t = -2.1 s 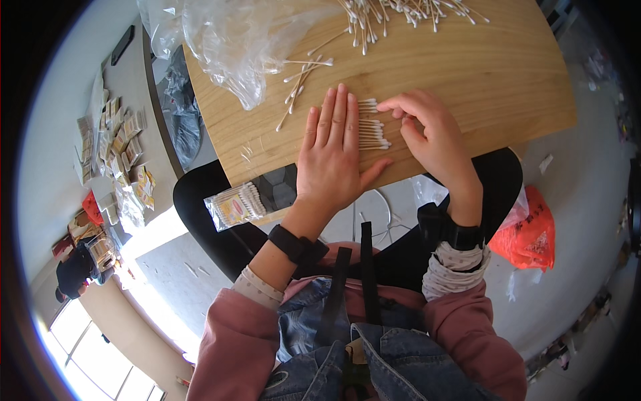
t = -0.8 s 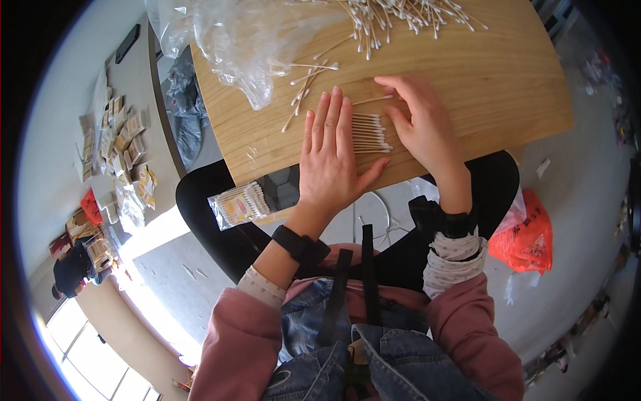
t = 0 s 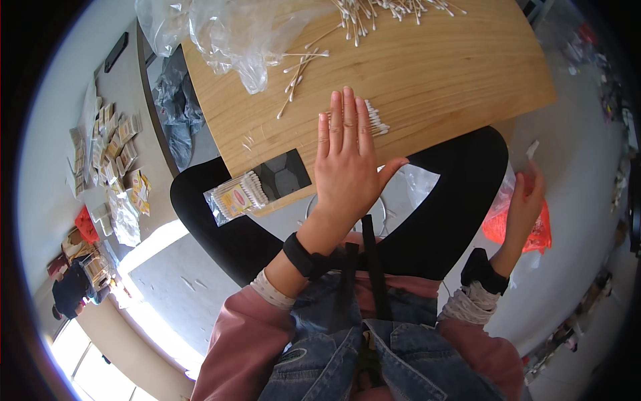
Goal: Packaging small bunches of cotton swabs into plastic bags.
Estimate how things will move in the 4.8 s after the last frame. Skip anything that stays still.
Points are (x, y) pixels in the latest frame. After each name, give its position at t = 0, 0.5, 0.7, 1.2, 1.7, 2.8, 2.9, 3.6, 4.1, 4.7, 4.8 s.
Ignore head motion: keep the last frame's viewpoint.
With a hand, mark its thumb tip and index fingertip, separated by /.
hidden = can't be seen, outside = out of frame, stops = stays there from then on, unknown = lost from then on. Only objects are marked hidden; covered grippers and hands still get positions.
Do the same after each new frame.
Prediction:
row of cotton swabs: (367, 119) (354, 120) (354, 120) (345, 125) (342, 139) (298, 168) (298, 168) (279, 179) (275, 181) (265, 185) (262, 186)
small clear swab bag with yellow label: (235, 196) (235, 196) (235, 196) (235, 196) (235, 196) (251, 189) (254, 188) (267, 187) stops
left hand: (400, 152)/(354, 97) (381, 149)/(337, 96) (303, 126)/(284, 93) (299, 117)/(298, 82) (283, 140)/(284, 102) (211, 164)/(217, 166) (215, 162)/(223, 171) (236, 154)/(249, 172) (234, 155)/(245, 176) stops
right hand: (520, 176)/(528, 164) (405, 73)/(394, 56) (413, 90)/(388, 68) (383, 93)/(363, 76) (337, 103)/(338, 72) (293, 135)/(270, 109) (293, 135)/(269, 109) (280, 145)/(252, 118) (270, 149)/(249, 121) (257, 156)/(238, 130) (254, 157)/(235, 132)

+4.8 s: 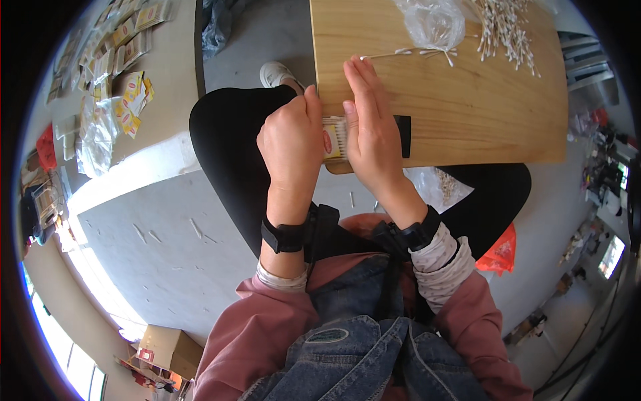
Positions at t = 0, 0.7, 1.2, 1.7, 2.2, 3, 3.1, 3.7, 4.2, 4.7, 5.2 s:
small clear swab bag with yellow label: (330, 140) (326, 140) (326, 140) (326, 141) (287, 147) (466, 146) (464, 146) (456, 146) (454, 144) (446, 144) (445, 145)
left hand: (314, 90)/(308, 120) (332, 161)/(333, 111) (330, 161)/(342, 114) (334, 157)/(342, 113) (302, 140)/(281, 121) (464, 146)/(467, 132) (463, 144)/(465, 132) (456, 144)/(459, 133) (451, 144)/(455, 133) (437, 136)/(439, 129) (443, 137)/(443, 133)
right hand: (351, 102)/(351, 64) (417, 122)/(396, 82) (400, 121)/(376, 82) (368, 125)/(352, 80) (378, 177)/(363, 159) (488, 148)/(469, 130) (485, 145)/(466, 130) (478, 144)/(463, 132) (472, 142)/(452, 124) (468, 143)/(448, 131) (467, 142)/(448, 130)

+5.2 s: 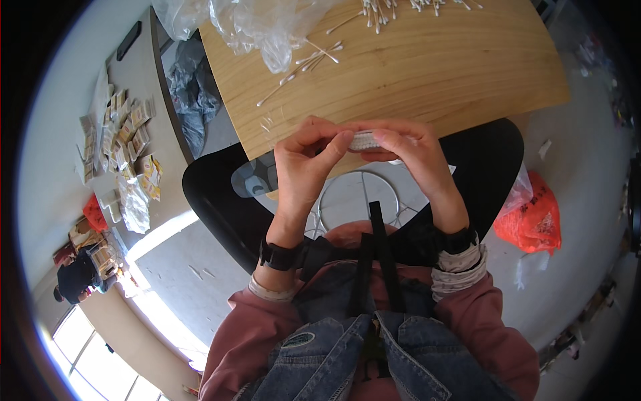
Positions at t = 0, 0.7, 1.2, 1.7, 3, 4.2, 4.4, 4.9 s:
small clear swab bag with yellow label: (364, 141) (362, 138) (371, 138) (372, 138) (364, 131) (359, 141) (351, 137) (357, 137)
left hand: (347, 138)/(349, 132) (361, 146)/(361, 124) (361, 145)/(363, 129) (362, 139)/(363, 127) (362, 137)/(359, 126) (347, 145)/(346, 138) (342, 141)/(338, 135) (347, 147)/(338, 138)
right hand: (377, 129)/(357, 127) (375, 131)/(358, 128) (377, 131)/(357, 124) (382, 124)/(358, 117) (376, 130)/(378, 128) (366, 137)/(369, 136) (360, 134)/(364, 133) (369, 138)/(373, 137)

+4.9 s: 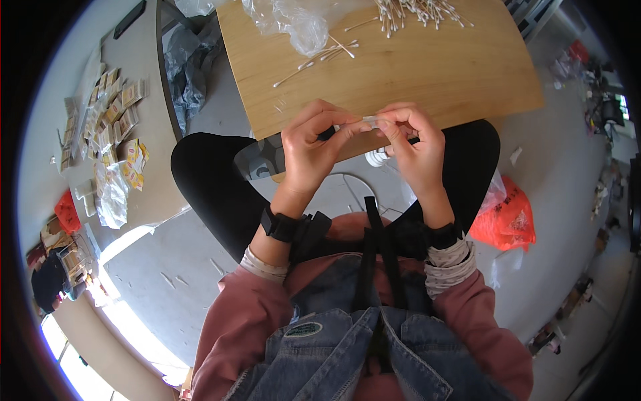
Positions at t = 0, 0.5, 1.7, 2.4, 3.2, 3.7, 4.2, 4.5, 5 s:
small clear swab bag with yellow label: (370, 122) (373, 131) (377, 145) (398, 188) (392, 191) (397, 156) (391, 163) (384, 159) (376, 146)
left hand: (360, 132)/(353, 122) (354, 136)/(355, 126) (373, 153)/(364, 133) (387, 225)/(381, 142) (382, 224)/(377, 154) (386, 204)/(368, 126) (375, 177)/(370, 148) (375, 169)/(367, 144) (358, 160)/(353, 142)
right hand: (381, 125)/(384, 124) (385, 131)/(388, 132) (414, 116)/(410, 123) (387, 142)/(372, 157) (389, 141)/(374, 154) (435, 115)/(424, 125) (428, 144)/(437, 142) (405, 156)/(426, 141) (408, 147)/(408, 133)

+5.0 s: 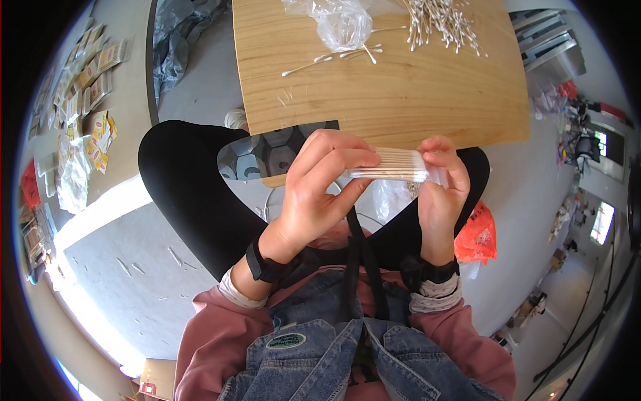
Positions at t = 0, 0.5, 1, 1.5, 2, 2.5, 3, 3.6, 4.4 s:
small clear swab bag with yellow label: (391, 165) (389, 166) (376, 134) (367, 137) (361, 136) (367, 137) (377, 136) (376, 141) (383, 139)
left hand: (368, 175)/(372, 158) (364, 173)/(371, 156) (361, 153)/(360, 127) (349, 138)/(349, 126) (339, 133)/(343, 117) (357, 145)/(360, 123) (361, 139)/(364, 128) (369, 143)/(372, 135) (368, 143)/(372, 134)
right hand: (422, 172)/(425, 158) (422, 171)/(427, 159) (395, 140)/(396, 132) (384, 140)/(380, 133) (381, 135)/(380, 129) (383, 139)/(380, 130) (393, 136)/(385, 131) (388, 140)/(387, 135) (394, 145)/(391, 140)

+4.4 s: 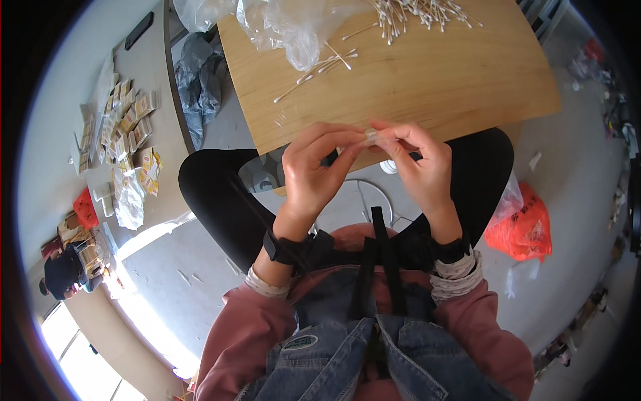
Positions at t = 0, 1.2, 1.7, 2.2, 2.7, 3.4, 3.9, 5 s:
small clear swab bag with yellow label: (370, 138) (370, 150) (370, 154) (368, 155) (371, 144) (371, 151) (350, 188) (354, 238)
left hand: (357, 145)/(356, 136) (365, 156)/(359, 143) (357, 154)/(357, 144) (360, 161)/(359, 143) (365, 149)/(367, 138) (361, 157)/(360, 147) (316, 161)/(324, 163) (327, 200)/(349, 203)
right hand: (381, 142)/(380, 137) (377, 153)/(385, 137) (381, 151)/(383, 137) (384, 155)/(383, 142) (382, 146)/(383, 142) (384, 156)/(383, 149) (413, 176)/(411, 127) (341, 249)/(330, 228)

